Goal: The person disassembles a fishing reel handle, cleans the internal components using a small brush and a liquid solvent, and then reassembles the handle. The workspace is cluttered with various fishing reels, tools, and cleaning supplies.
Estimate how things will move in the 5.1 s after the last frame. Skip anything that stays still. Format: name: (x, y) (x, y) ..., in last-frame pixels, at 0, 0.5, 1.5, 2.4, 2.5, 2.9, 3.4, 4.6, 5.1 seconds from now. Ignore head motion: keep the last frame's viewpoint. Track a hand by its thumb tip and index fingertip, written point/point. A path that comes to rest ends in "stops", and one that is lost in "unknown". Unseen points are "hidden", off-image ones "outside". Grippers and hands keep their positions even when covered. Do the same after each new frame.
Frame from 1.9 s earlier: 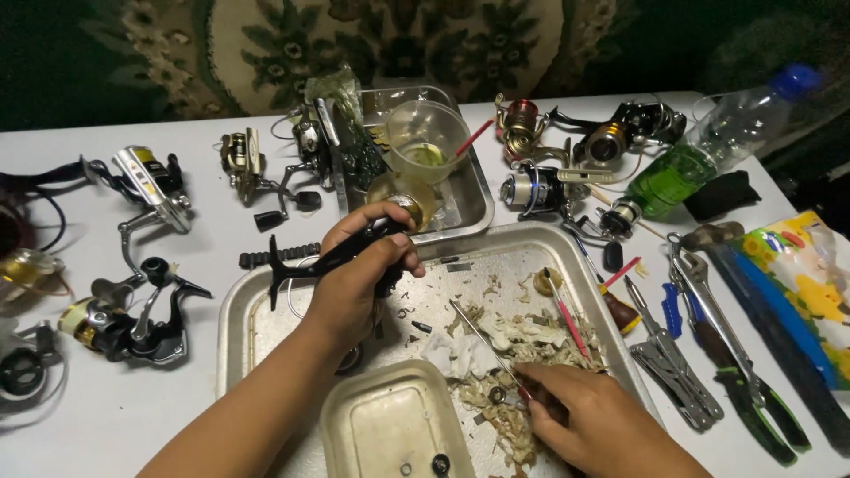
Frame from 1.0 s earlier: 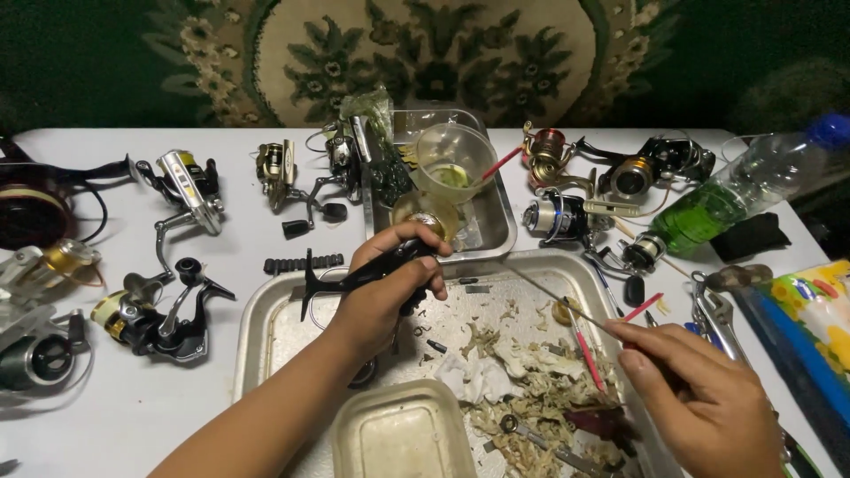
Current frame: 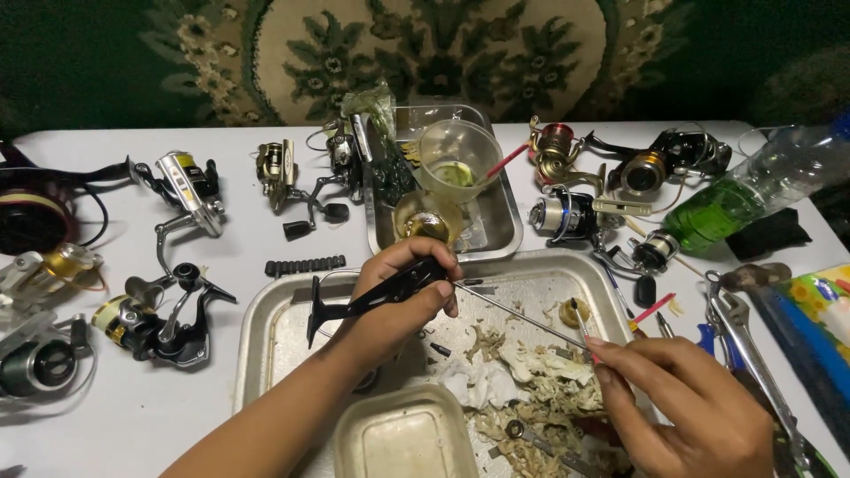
black fishing reel body: (388, 291) (389, 294) (401, 306) (408, 313) (409, 313) (409, 314) (408, 311) (408, 307) (407, 303)
long red-handled screwdriver: (568, 340) (568, 341) (577, 349) (587, 354) (589, 354) (590, 356) (586, 357) (598, 335) (593, 327)
left hand: (452, 284)/(451, 270) (456, 286)/(456, 274) (461, 294)/(466, 285) (468, 301)/(476, 291) (469, 301)/(476, 292) (470, 302)/(477, 292) (464, 297)/(473, 287) (459, 292)/(470, 279) (457, 288)/(468, 274)
right hand: (596, 368)/(589, 346) (594, 368)/(590, 343) (605, 384)/(602, 358) (624, 382)/(614, 362) (624, 383)/(615, 364) (625, 386)/(616, 364) (611, 392)/(609, 368) (624, 373)/(627, 347) (619, 359)/(615, 330)

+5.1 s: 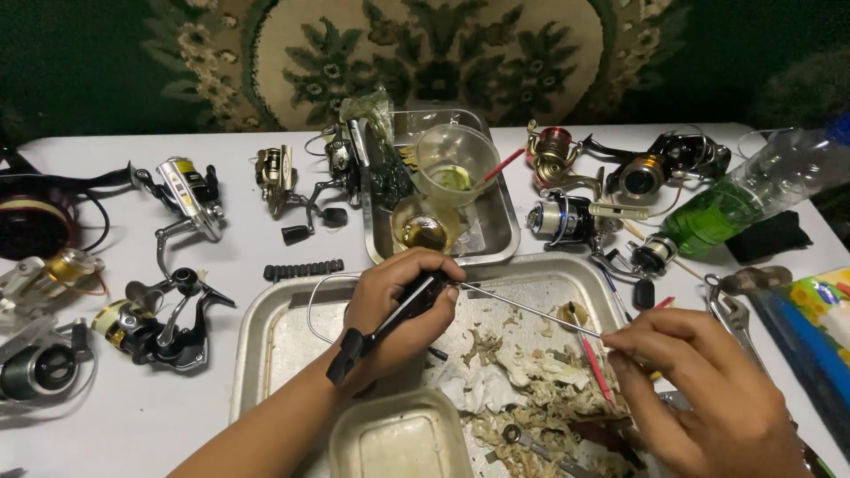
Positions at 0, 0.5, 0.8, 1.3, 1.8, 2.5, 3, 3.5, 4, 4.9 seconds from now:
long red-handled screwdriver: (587, 332) (591, 341) (592, 343) (591, 348) (591, 351) (588, 352) (581, 344) (581, 342) (581, 342) (569, 337)
right hand: (613, 365)/(608, 335) (621, 370)/(618, 349) (623, 378)/(619, 351) (621, 395)/(609, 358) (624, 392)/(610, 363) (618, 398)/(608, 359) (608, 371)/(602, 352) (615, 373)/(604, 349) (598, 367)/(601, 346) (595, 370)/(589, 332)

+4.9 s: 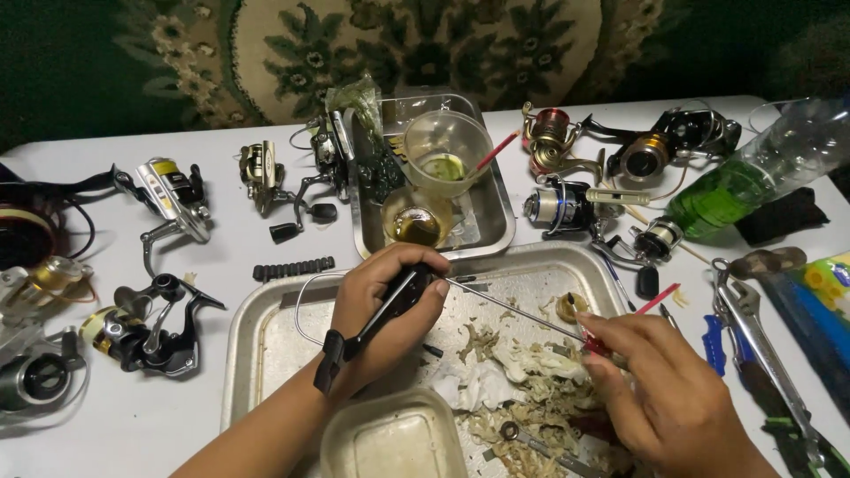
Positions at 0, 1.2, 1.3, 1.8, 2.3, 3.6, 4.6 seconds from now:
left hand: (439, 285)/(446, 271) (428, 289)/(453, 246) (427, 289)/(453, 246) (432, 289)/(455, 250) stops
right hand: (593, 366)/(586, 325) (583, 362)/(596, 323) (587, 354)/(599, 331) (591, 354)/(607, 331) (588, 362)/(601, 322) (590, 353)/(602, 334) (575, 363)/(560, 340)

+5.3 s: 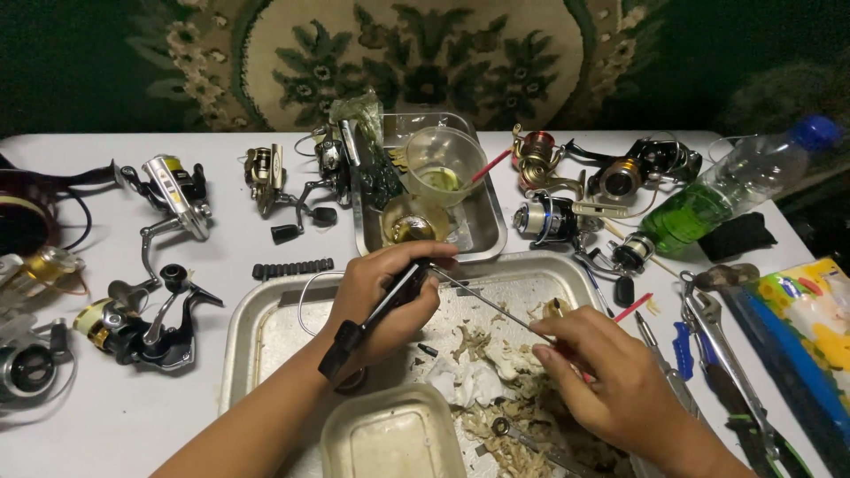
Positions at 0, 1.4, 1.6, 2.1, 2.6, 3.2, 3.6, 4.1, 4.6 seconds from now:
black fishing reel body: (390, 299) (396, 314) (392, 313) (395, 317) (396, 315) (407, 331) (402, 322) (416, 336) (412, 335)
long red-handled screwdriver: (542, 336) (547, 327) (552, 336) (551, 349) (549, 341) (547, 348) (555, 349) (550, 352) (552, 357)
left hand: (436, 282)/(456, 254) (458, 285)/(462, 266) (454, 290)/(462, 274) (462, 296)/(473, 270) (457, 297)/(467, 282) (471, 311)/(483, 287) (457, 305)/(469, 297) (466, 313)/(490, 295) (463, 312)/(482, 303)
right hand: (542, 354)/(536, 324) (575, 332)/(540, 331) (570, 345)/(538, 327) (562, 364)/(536, 334) (558, 377)/(550, 337) (573, 374)/(549, 341) (561, 370)/(539, 330) (580, 386)/(554, 350) (566, 367)/(536, 343)

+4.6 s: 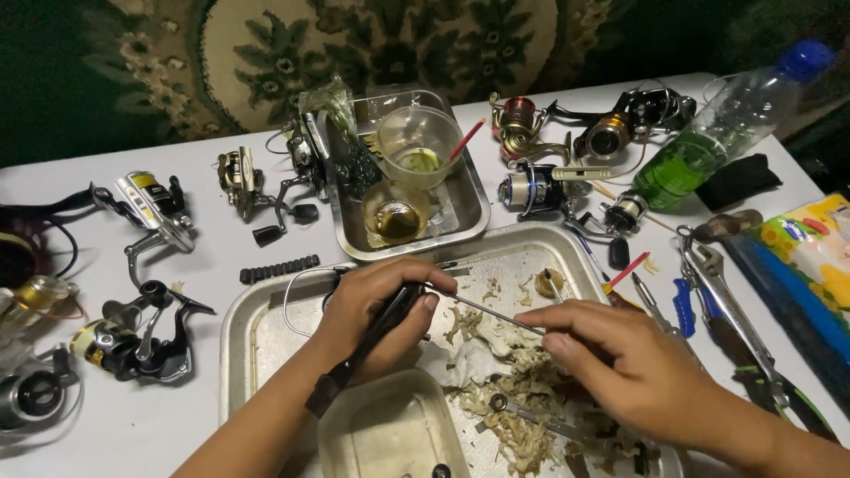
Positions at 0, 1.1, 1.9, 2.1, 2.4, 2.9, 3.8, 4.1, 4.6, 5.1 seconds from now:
black fishing reel body: (381, 325) (377, 329) (375, 314) (374, 316) (374, 316) (376, 320) (378, 300) (378, 304) (379, 305) (383, 309)
long red-handled screwdriver: (534, 331) (529, 330) (530, 316) (529, 316) (527, 315) (520, 317) (530, 310) (523, 320) (517, 325) (517, 328)
left hand: (431, 297)/(451, 285) (434, 298)/(456, 275) (445, 305)/(450, 269) (443, 296)/(445, 285) (443, 296)/(440, 291) (452, 303)/(430, 293) (450, 311)/(418, 276) (451, 336)/(417, 281) (453, 330)/(415, 286) (456, 327)/(420, 287)
right hand: (548, 340)/(518, 318) (557, 360)/(525, 324) (548, 347)/(524, 313) (545, 348)/(523, 311) (544, 347)/(520, 313) (551, 349)/(513, 320) (553, 339)/(523, 306) (548, 347)/(516, 322) (541, 354)/(510, 326) (539, 361)/(509, 328)

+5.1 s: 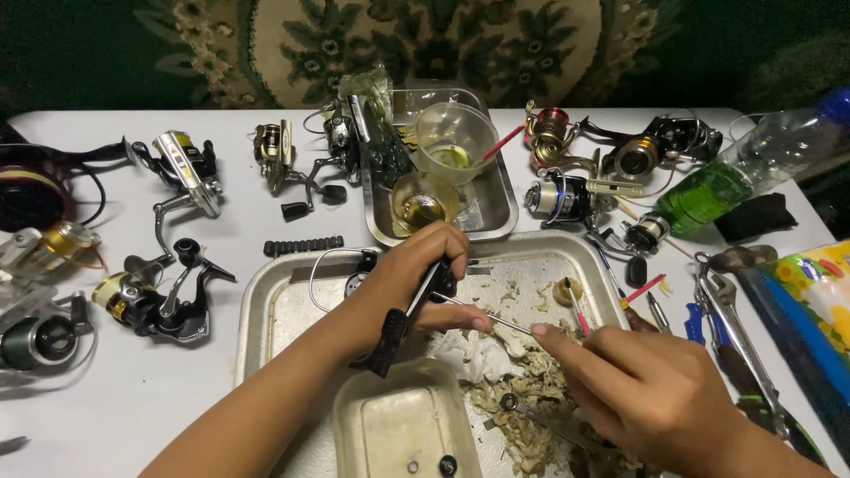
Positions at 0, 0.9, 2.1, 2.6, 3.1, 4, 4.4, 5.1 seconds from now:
black fishing reel body: (417, 297) (379, 275) (374, 267) (378, 274) (376, 274) (374, 273) (382, 278) (390, 286)
long red-handled screwdriver: (535, 335) (541, 331) (546, 382) (546, 382) (546, 382) hidden hidden hidden
silver folding multi-tool: (660, 315) (660, 315) (660, 315) (720, 388) (748, 367) (543, 339) (544, 334) (543, 331)
left hand: (487, 324)/(455, 281) (424, 262)/(426, 249) (368, 238)/(381, 242) (370, 254)/(375, 256) (373, 221)/(403, 251) (414, 224)/(443, 258) (422, 228)/(452, 264) (436, 234)/(458, 263)
right hand: (564, 367)/(540, 331) (569, 354)/(545, 319) (836, 418)/outside (679, 414)/(698, 364) (766, 385)/(754, 348) (566, 375)/(534, 316) (569, 371)/(528, 311) (558, 346)/(524, 316)

